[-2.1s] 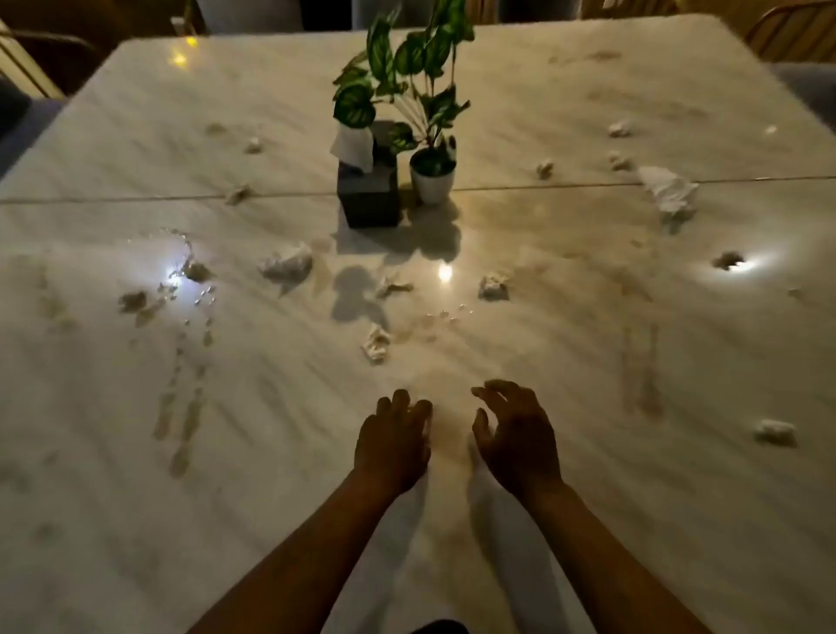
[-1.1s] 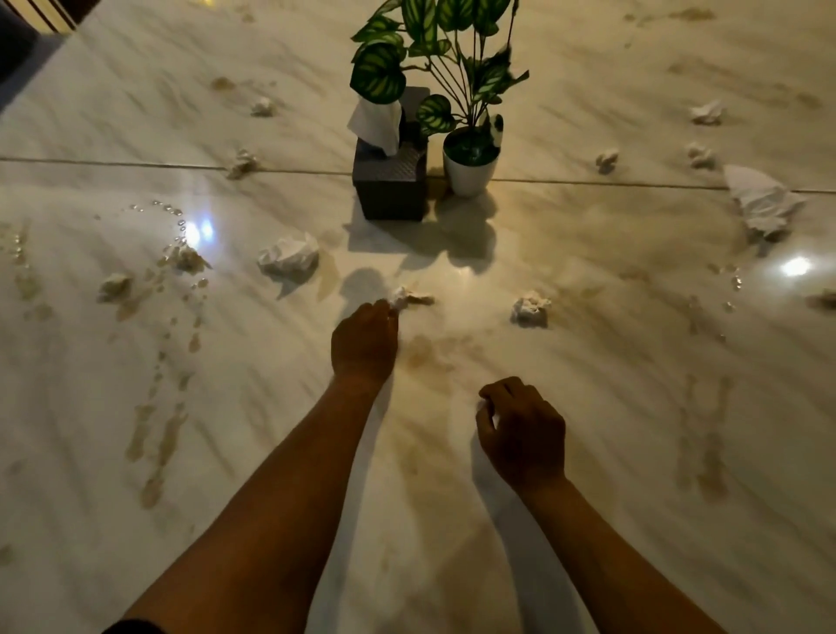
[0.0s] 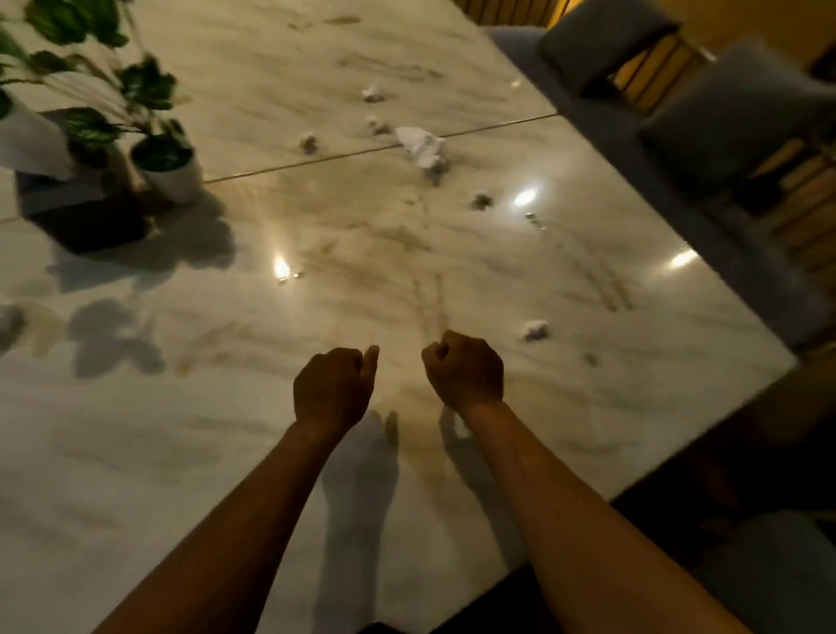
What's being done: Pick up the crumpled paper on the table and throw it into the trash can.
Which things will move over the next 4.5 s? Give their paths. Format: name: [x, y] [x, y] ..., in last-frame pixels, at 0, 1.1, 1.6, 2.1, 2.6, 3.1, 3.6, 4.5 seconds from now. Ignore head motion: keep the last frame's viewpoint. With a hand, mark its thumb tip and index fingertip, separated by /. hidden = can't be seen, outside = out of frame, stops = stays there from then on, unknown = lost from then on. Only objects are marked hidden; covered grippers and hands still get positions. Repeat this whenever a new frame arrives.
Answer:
small crumpled white paper: [534, 331] [536, 251] hidden hidden hidden hidden hidden hidden
large crumpled white tissue: [422, 146] [422, 146] [422, 146] [475, 178] [438, 311] [140, 555] outside hidden
left hand: [373, 344]/[356, 387] [486, 202]/[491, 177] [449, 210]/[442, 207] [440, 208]/[430, 209] [395, 296]/[408, 279] outside/[32, 620] outside unknown
right hand: [436, 342]/[443, 363] [538, 244]/[531, 248] [445, 155]/[451, 138] [476, 182]/[476, 192] [430, 277]/[425, 311] [11, 585]/outside outside unknown

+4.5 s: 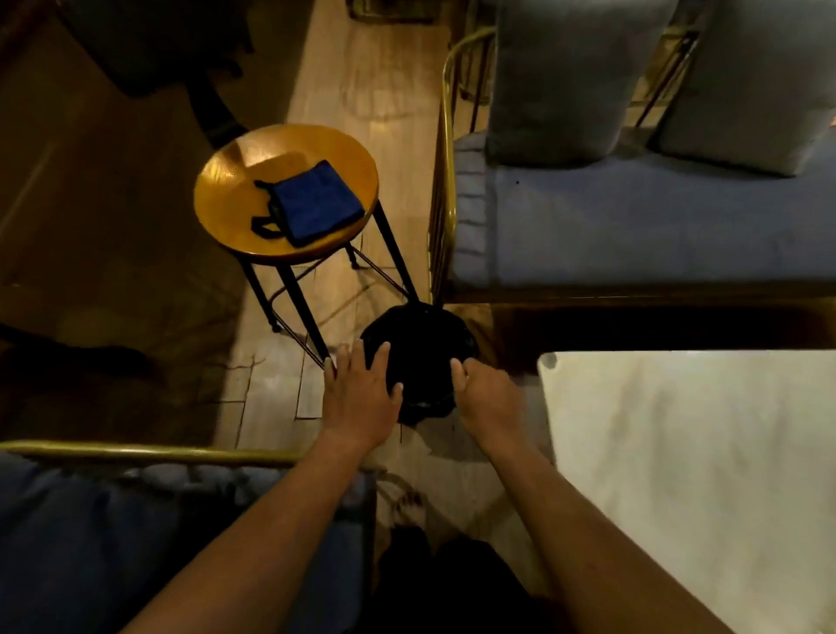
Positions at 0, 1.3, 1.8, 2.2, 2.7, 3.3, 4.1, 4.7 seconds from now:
left hand: [400, 377]/[382, 336] [494, 356]/[484, 308] outside outside outside outside outside outside
right hand: [461, 358]/[465, 387] [538, 336]/[549, 322] outside outside outside outside outside outside

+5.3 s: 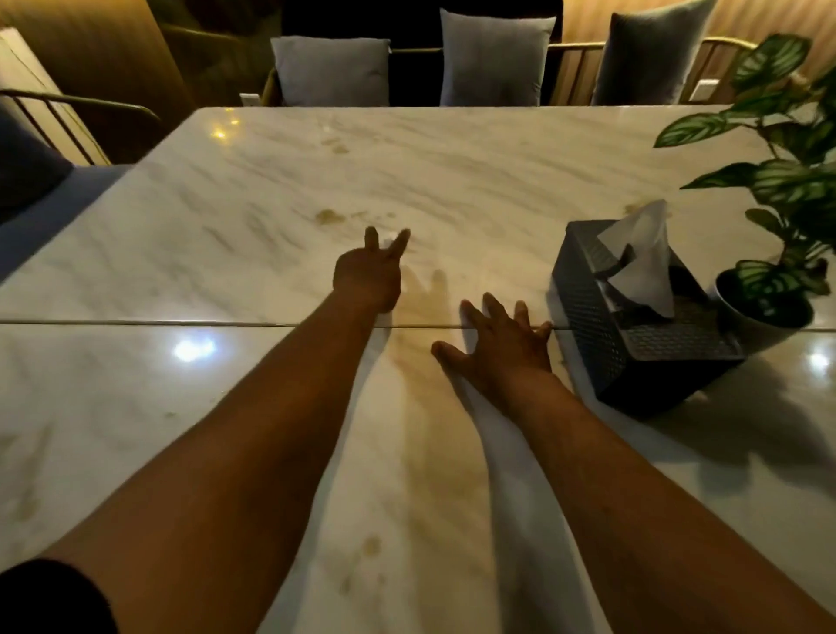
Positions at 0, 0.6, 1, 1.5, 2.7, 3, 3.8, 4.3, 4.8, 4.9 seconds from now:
small crumpled white paper: [387, 238] [413, 282] hidden hidden hidden hidden hidden hidden hidden hidden
left hand: [390, 274]/[404, 225] [412, 277]/[400, 275] [429, 361]/[434, 338] outside unknown
right hand: [438, 344]/[469, 298] [440, 344]/[469, 297] [470, 406]/[479, 374] outside unknown

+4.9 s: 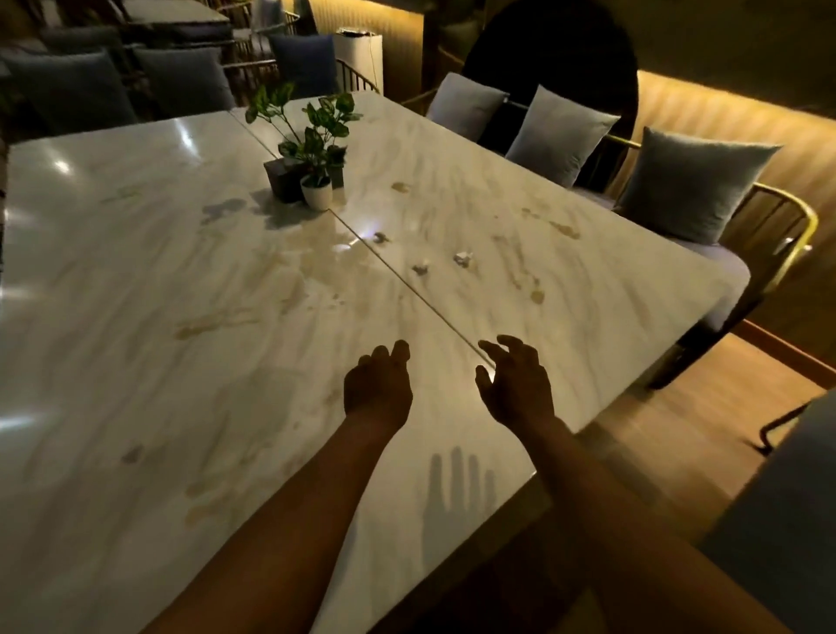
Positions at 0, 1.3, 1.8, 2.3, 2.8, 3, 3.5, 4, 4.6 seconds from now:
small stained crumpled paper: [379, 237] [379, 237] [379, 238] [385, 256] hidden hidden hidden hidden hidden
left hand: [389, 376]/[399, 347] [393, 269]/[382, 257] [383, 265]/[370, 253] [358, 258]/[377, 263] [313, 309]/[338, 307] [287, 335]/[305, 337] [88, 448]/[93, 478] outside outside
right hand: [481, 370]/[485, 342] [424, 259]/[417, 252] [386, 233]/[376, 234] [384, 254]/[387, 251] [337, 313]/[327, 313] [308, 343]/[302, 337] [201, 421]/[188, 379] outside outside

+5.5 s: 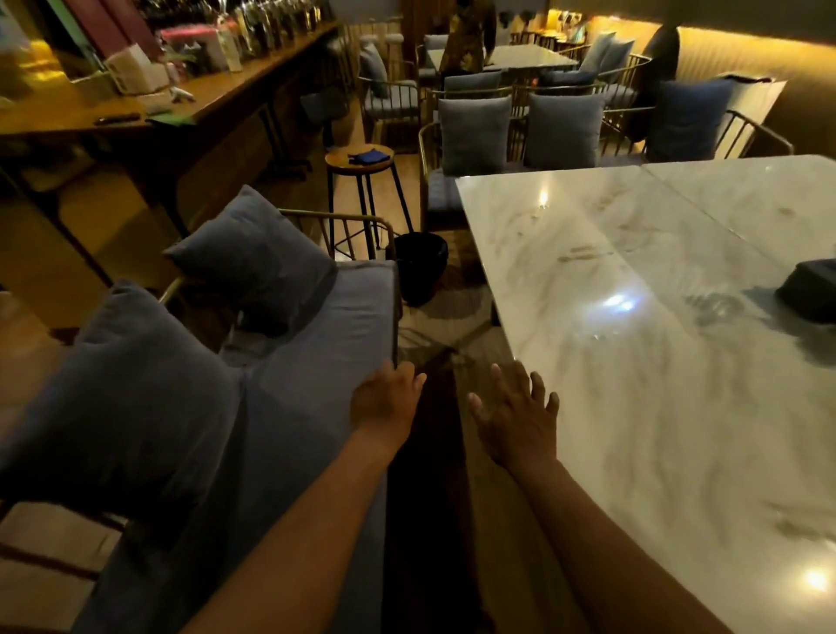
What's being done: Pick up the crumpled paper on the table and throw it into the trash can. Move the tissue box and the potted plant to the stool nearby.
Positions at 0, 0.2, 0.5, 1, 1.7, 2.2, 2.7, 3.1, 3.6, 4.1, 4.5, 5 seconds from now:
gray woven tissue box: [810, 290] [810, 290] [810, 290] [810, 290] [810, 290] [810, 290] [810, 290] [810, 290] [810, 290] [810, 290] outside [808, 272]
left hand: [421, 372]/[404, 380] [423, 310]/[409, 318] [417, 249]/[408, 258] [413, 187]/[408, 196] [414, 177]/[412, 179] [417, 211]/[417, 206] [431, 182]/[428, 180] [469, 152]/[467, 146] [585, 166]/[596, 153] [712, 229]/[731, 220] [823, 262]/[810, 272] [779, 244]/[776, 256]
right hand: [476, 395]/[498, 363] [477, 324]/[494, 300] [457, 255]/[470, 241] [436, 199]/[447, 192] [440, 173]/[448, 171] [433, 185]/[440, 184] [442, 167]/[450, 170] [478, 147]/[489, 152] [600, 171]/[619, 172] [725, 244]/[752, 250] outside [797, 259]/[801, 275]

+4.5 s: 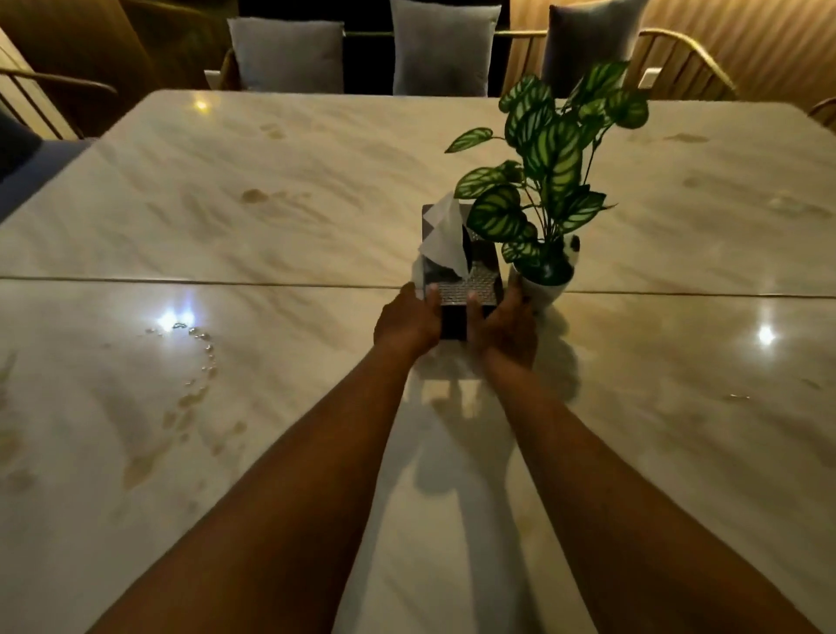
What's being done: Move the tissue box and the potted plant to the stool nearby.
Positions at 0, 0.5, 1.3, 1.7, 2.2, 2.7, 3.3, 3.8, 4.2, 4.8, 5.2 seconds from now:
gray woven tissue box: [458, 271] [424, 299] hidden hidden hidden hidden hidden hidden hidden hidden hidden
left hand: [436, 283]/[419, 289] [393, 316]/[390, 316] unknown
right hand: [476, 292]/[512, 274] [443, 323]/[451, 324] unknown

